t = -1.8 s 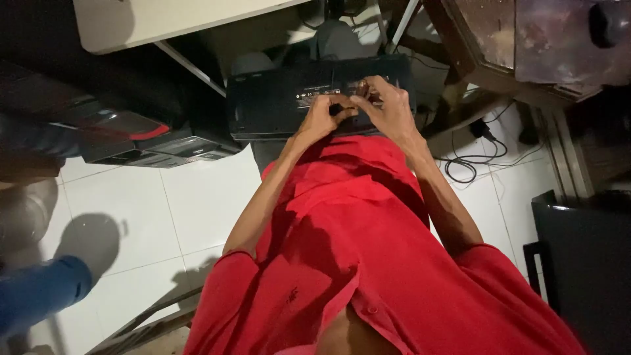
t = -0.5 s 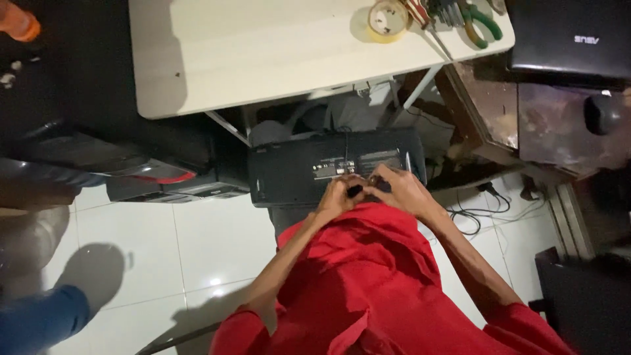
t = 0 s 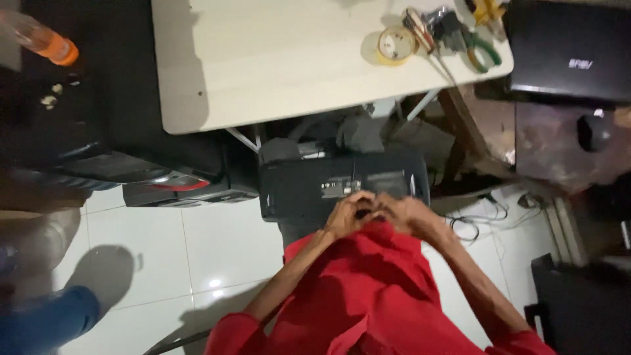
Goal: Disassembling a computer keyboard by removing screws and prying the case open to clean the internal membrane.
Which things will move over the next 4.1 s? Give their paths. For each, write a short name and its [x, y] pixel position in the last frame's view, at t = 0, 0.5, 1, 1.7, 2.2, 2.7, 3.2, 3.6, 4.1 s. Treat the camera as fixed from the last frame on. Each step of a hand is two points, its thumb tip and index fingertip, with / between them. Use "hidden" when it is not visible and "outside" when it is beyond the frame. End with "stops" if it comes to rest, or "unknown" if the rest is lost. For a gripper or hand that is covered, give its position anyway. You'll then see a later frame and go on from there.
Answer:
left hand: [374, 215]/[375, 211] [372, 219]/[377, 204] [371, 216]/[380, 200] [376, 215]/[377, 210] [382, 221]/[379, 195] [373, 216]/[380, 195] [381, 226]/[379, 200] [371, 213]/[374, 192] [374, 220]/[381, 205]

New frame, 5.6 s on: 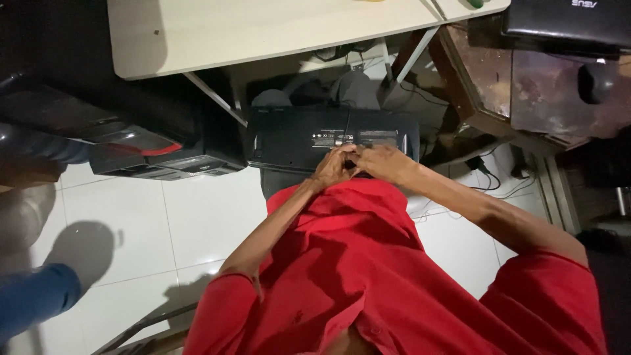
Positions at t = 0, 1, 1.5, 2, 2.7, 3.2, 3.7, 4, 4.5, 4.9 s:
small screwdriver with translucent orange handle: hidden [328, 16] [323, 2] hidden hidden hidden [322, 5] stops
large screwdriver with stars-and-stripes handle: [437, 8] [437, 8] outside [399, 77] [377, 136] [368, 144] [370, 144] [372, 146] [373, 149] [377, 148]
left hand: [367, 169]/[360, 149] [319, 46]/[319, 44] [314, 12]/[306, 17] [326, 55]/[322, 40] [351, 156]/[356, 150] [361, 162]/[360, 155] [359, 165]/[360, 157] stops
right hand: [358, 162]/[359, 162] [410, 5]/outside outside [377, 93]/[382, 88] [362, 146]/[368, 141] [359, 156]/[367, 153] [358, 159]/[367, 155] stops

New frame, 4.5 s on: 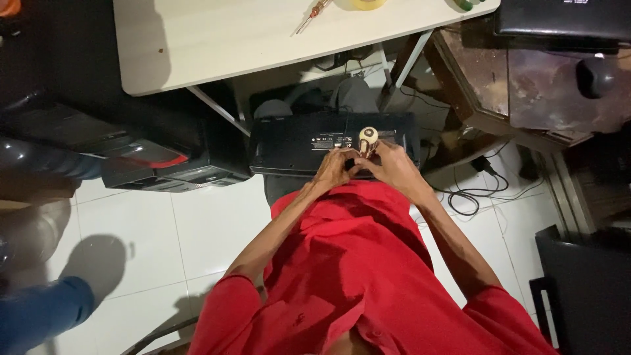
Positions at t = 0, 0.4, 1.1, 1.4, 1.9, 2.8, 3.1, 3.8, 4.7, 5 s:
right hand: [357, 163]/[368, 156] [359, 162]/[371, 158] [363, 163]/[369, 145] [353, 164]/[367, 138] [354, 164]/[367, 143] [361, 158]/[361, 128] [357, 157]/[362, 127] [357, 157]/[360, 131] [357, 158]/[365, 132] [356, 162]/[368, 135]

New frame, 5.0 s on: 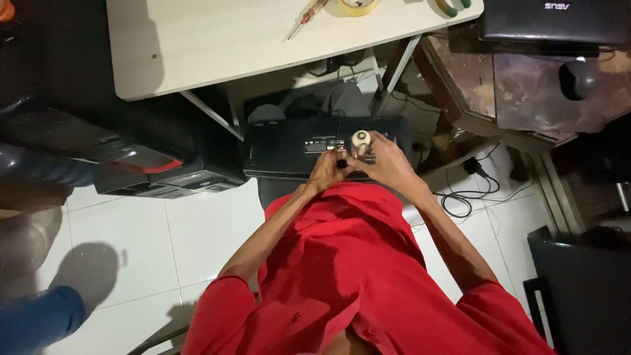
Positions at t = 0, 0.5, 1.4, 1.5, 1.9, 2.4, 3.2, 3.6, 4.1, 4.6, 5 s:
large screwdriver with stars-and-stripes handle: [360, 146] [361, 148] [363, 139] [366, 138] [378, 128] [387, 103] [283, 129] [276, 138] [270, 134] outside outside
left hand: [356, 167]/[351, 166] [357, 167]/[351, 168] [357, 166]/[355, 160] [357, 168]/[354, 163] [355, 163]/[355, 160] [286, 139]/[290, 137] [269, 163]/[270, 158] [284, 163]/[280, 160] [286, 167]/[281, 163] [257, 142]/[245, 141] [254, 146]/[247, 148]
right hand: [350, 163]/[361, 137] [351, 168]/[359, 146] [354, 160]/[363, 151] [357, 158]/[365, 150] [362, 148]/[369, 137] [363, 124]/[372, 111] [279, 149]/[280, 138] [269, 158]/[285, 147] [273, 157]/[279, 144] [386, 15]/[392, 2] outside

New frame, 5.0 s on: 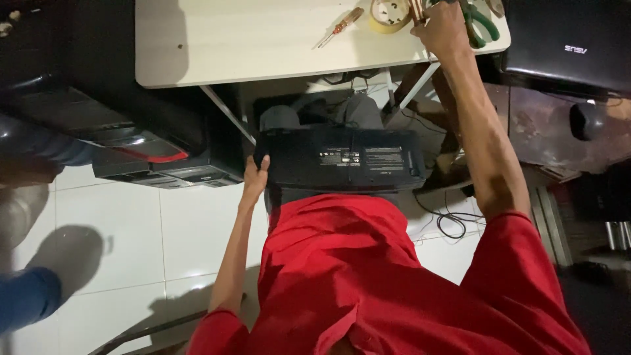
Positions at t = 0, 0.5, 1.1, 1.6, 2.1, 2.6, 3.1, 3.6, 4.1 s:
black computer keyboard: [340, 159] [341, 160] [347, 172] stops
small screwdriver with translucent orange handle: [339, 28] [335, 28] [321, 70] [312, 151] [320, 145] [308, 153] [314, 155] [309, 157] [308, 164]
large screwdriver with stars-and-stripes handle: [419, 14] [450, 117] stops
left hand: [267, 157]/[257, 156] [267, 169]/[253, 160] [294, 141]/[296, 135] [306, 141]/[314, 141] [287, 156]/[295, 147] [296, 164]/[302, 151] [299, 166]/[300, 159] [295, 177]/[305, 168] [305, 185]/[306, 180]
right hand: [414, 30]/[424, 18] [358, 26]/[340, 9] [324, 78]/[321, 73] [322, 161]/[314, 157] [330, 150]/[328, 140] [316, 156]/[311, 149] [309, 159]/[308, 152] [305, 161]/[310, 157] [302, 172]/[310, 167]

